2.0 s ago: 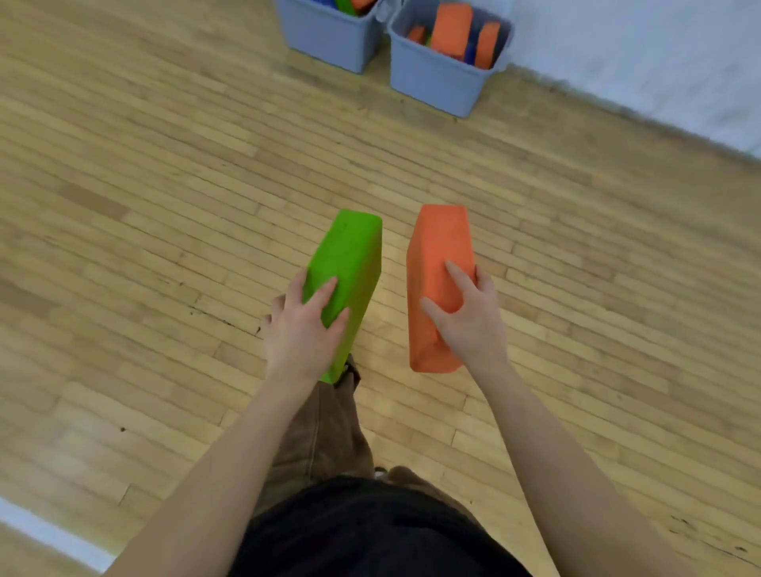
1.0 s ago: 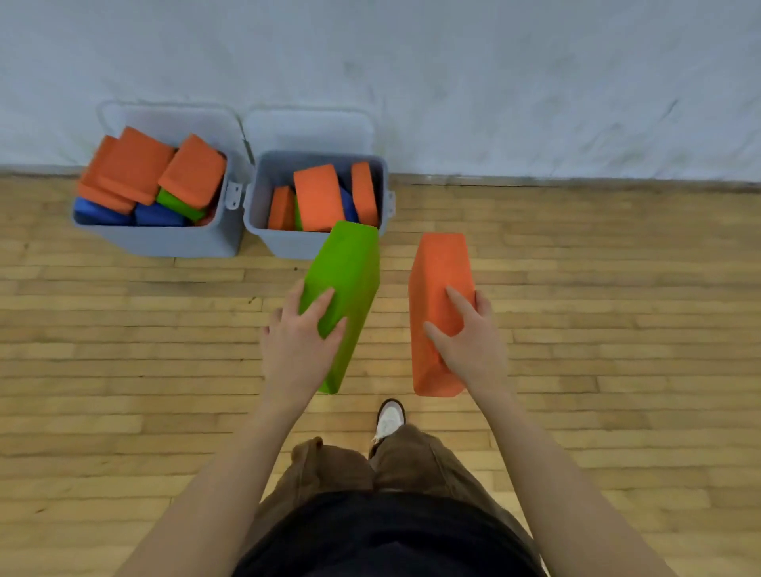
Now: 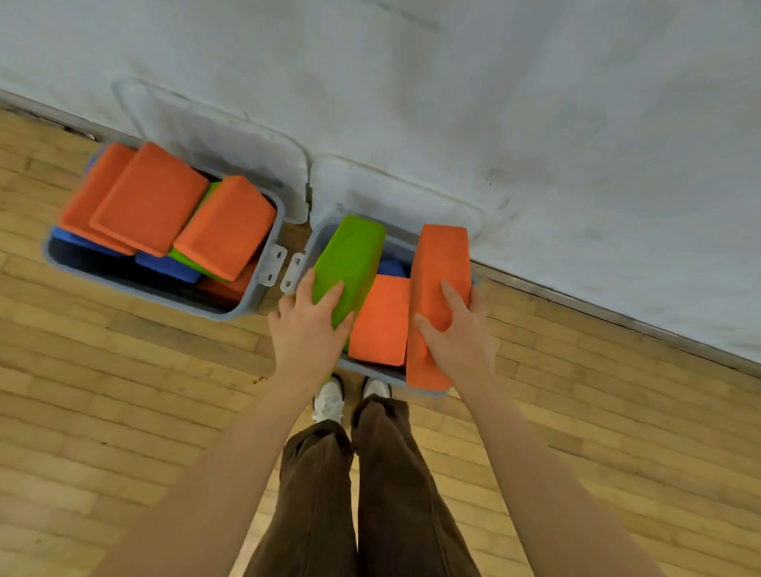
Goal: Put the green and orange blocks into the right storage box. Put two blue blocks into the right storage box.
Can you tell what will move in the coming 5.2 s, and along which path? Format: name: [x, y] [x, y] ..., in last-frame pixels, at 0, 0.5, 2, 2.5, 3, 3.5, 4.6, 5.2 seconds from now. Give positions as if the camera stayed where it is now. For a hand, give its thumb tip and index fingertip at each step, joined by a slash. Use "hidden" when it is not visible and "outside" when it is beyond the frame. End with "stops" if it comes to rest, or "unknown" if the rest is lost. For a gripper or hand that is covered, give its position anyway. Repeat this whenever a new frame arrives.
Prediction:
green foam block: [347, 274] [355, 260] [337, 287] [337, 287] hidden hidden hidden hidden
orange foam block: [439, 303] [430, 284] [454, 321] hidden hidden hidden hidden hidden
left hand: [347, 323]/[336, 293] [359, 301]/[354, 278] [341, 446]/[323, 427] outside outside outside outside unknown
right hand: [420, 314]/[446, 277] [409, 303]/[429, 280] [431, 365]/[419, 354] outside outside outside outside unknown

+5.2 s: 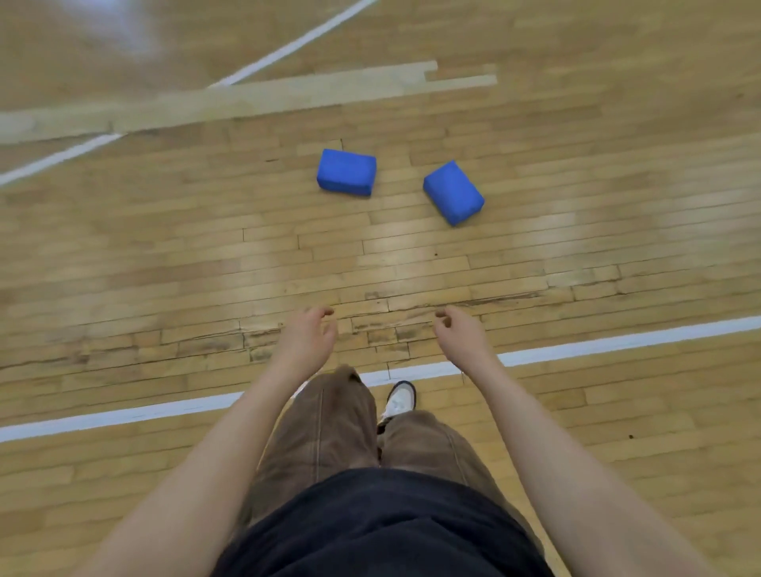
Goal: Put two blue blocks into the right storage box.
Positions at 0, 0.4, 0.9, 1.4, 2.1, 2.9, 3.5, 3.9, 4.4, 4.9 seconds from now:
blue foam block: [347, 173] [347, 173] [347, 173] [347, 173] [363, 176] [402, 174] [389, 178] [390, 170] [389, 120] [432, 94]
blue foam block: [453, 193] [453, 193] [453, 193] [453, 193] [453, 193] [457, 194] [434, 190] [429, 189] [435, 142] [492, 143]
left hand: [333, 318]/[331, 309] [319, 116]/[317, 107] [330, 97]/[328, 93] [346, 183]/[339, 161] [367, 181]/[356, 161] [410, 172]/[404, 161] [397, 176]/[392, 161] [398, 165]/[394, 150] [401, 109]/[396, 91] [452, 77]/[451, 53]
right hand: [437, 318]/[437, 311] [380, 122]/[382, 117] [362, 93]/[362, 91] [358, 185]/[360, 163] [379, 166]/[377, 164] [431, 192]/[437, 174] [415, 181]/[416, 168] [415, 182]/[417, 161] [420, 118]/[430, 93] [482, 91]/[510, 65]

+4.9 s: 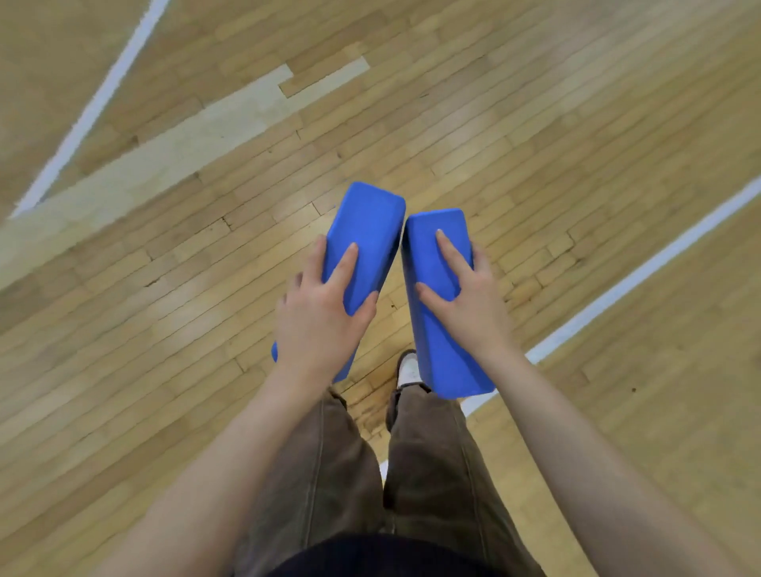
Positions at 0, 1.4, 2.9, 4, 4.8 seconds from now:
blue foam block: [345, 280] outside outside outside outside
blue foam block: [447, 303] outside outside outside outside
left hand: [373, 295]/[353, 249] outside outside outside outside
right hand: [420, 282]/[441, 228] outside outside outside outside

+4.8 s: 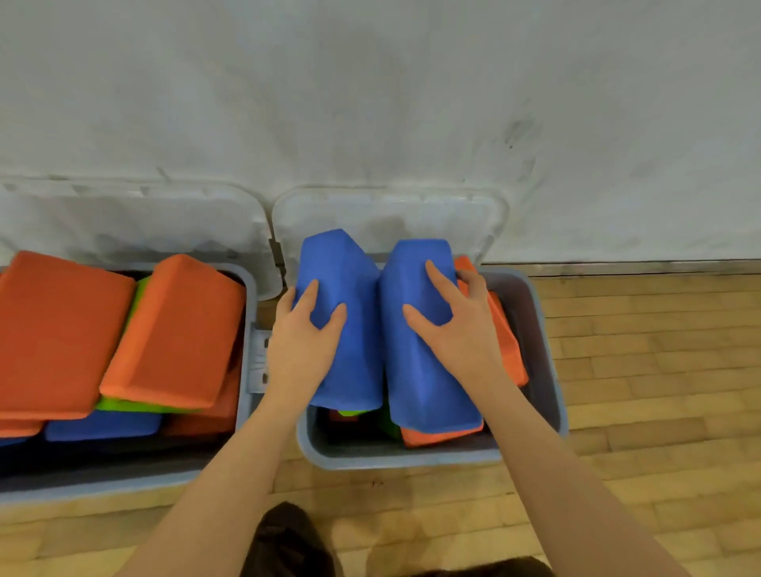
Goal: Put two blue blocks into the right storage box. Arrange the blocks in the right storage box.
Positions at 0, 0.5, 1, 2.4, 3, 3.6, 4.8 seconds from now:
blue foam block: [339, 321] [355, 312] [354, 325] [271, 297] [312, 323] stops
blue foam block: [426, 335] [428, 337] [430, 338] [374, 323] [314, 292] [271, 311] [271, 311]
left hand: [340, 304]/[311, 275] [351, 301]/[333, 271] [370, 402]/[349, 343] [316, 370]/[298, 317] [303, 338]/[285, 293] [279, 333]/[267, 297] [317, 373]/[311, 342]
right hand: [408, 307]/[429, 260] [411, 316]/[434, 278] [406, 372]/[417, 331] [385, 355]/[398, 325] [333, 335]/[346, 299] [317, 339]/[323, 304] [349, 394]/[356, 355]

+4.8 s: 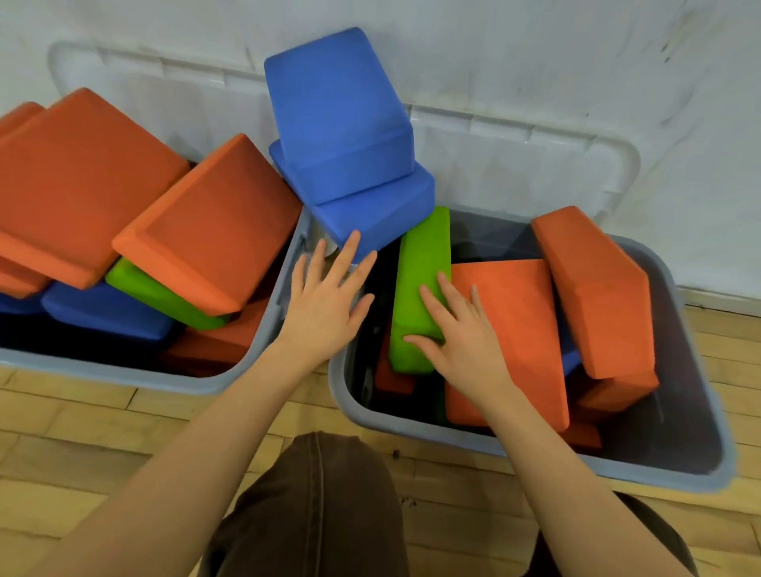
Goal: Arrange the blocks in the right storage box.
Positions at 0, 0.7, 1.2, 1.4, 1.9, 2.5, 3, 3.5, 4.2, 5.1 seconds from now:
green foam block: [421, 285] [451, 280] [536, 220] [546, 153] [330, 10] [342, 76] stops
orange foam block: [594, 292] [594, 292] [594, 292] [594, 292] [594, 292] [594, 292] [566, 274] [571, 274] [580, 271] outside
orange foam block: [509, 343] [509, 343] [509, 343] [509, 343] [509, 343] [509, 343] [508, 337] [502, 336] [504, 299] [469, 22]
left hand: [370, 293]/[370, 253] [455, 304]/[443, 243] [515, 270]/[509, 205] [534, 232]/[526, 166] [333, 106]/[327, 57] [389, 178]/[392, 133] [514, 367]/[495, 311] [505, 421]/[493, 331] [518, 345]/[492, 292] [507, 111]/[474, 41]
right hand: [406, 331]/[424, 287] [497, 278]/[510, 251] [584, 256]/[624, 205] [579, 229]/[636, 163] [384, 94]/[395, 55] [468, 187]/[474, 164] [558, 328]/[568, 283] [562, 315]/[619, 263] [583, 305]/[629, 259] [625, 50]/outside

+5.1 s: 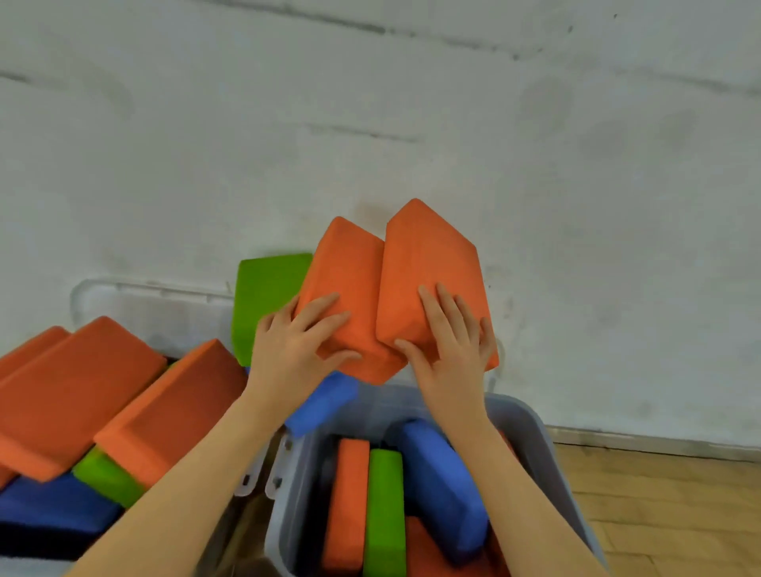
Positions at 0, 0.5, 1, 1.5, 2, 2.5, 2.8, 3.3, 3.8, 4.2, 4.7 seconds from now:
orange foam block: [430, 283] [329, 241] [290, 239] [272, 231] [276, 236] hidden hidden hidden hidden hidden hidden
orange foam block: [347, 300] [273, 278] [274, 305] [282, 306] stops
orange foam block: [347, 503] [347, 503] [347, 503] [347, 503] [347, 503] [347, 503] [349, 492] [351, 495] [343, 453] [352, 434] [341, 436]
green foam block: [384, 512] [384, 512] [384, 512] [384, 512] [384, 512] [384, 512] [382, 505] [389, 503] [387, 460] [387, 449] [377, 443]
blue foam block: [442, 485] [442, 485] [442, 485] [442, 485] [442, 485] [442, 485] [442, 485] [442, 485] [442, 485] [421, 458] [414, 463]
left hand: [358, 352]/[344, 317] [264, 307]/[249, 265] [252, 287]/[239, 237] [243, 268]/[236, 231] [322, 355]/[328, 318] [360, 550]/[364, 480] [339, 569]/[362, 486] [357, 490]/[364, 463] [377, 495]/[368, 439] [386, 515]/[389, 466] [382, 496]/[383, 453]
right hand: [397, 332]/[425, 283] [296, 300]/[304, 250] [273, 282]/[286, 227] [278, 264]/[280, 239] [363, 351]/[367, 330] [376, 534]/[380, 490] outside/[381, 490] [391, 491]/[385, 473] [397, 465]/[394, 450] [429, 501]/[435, 463] [417, 477]/[424, 460]

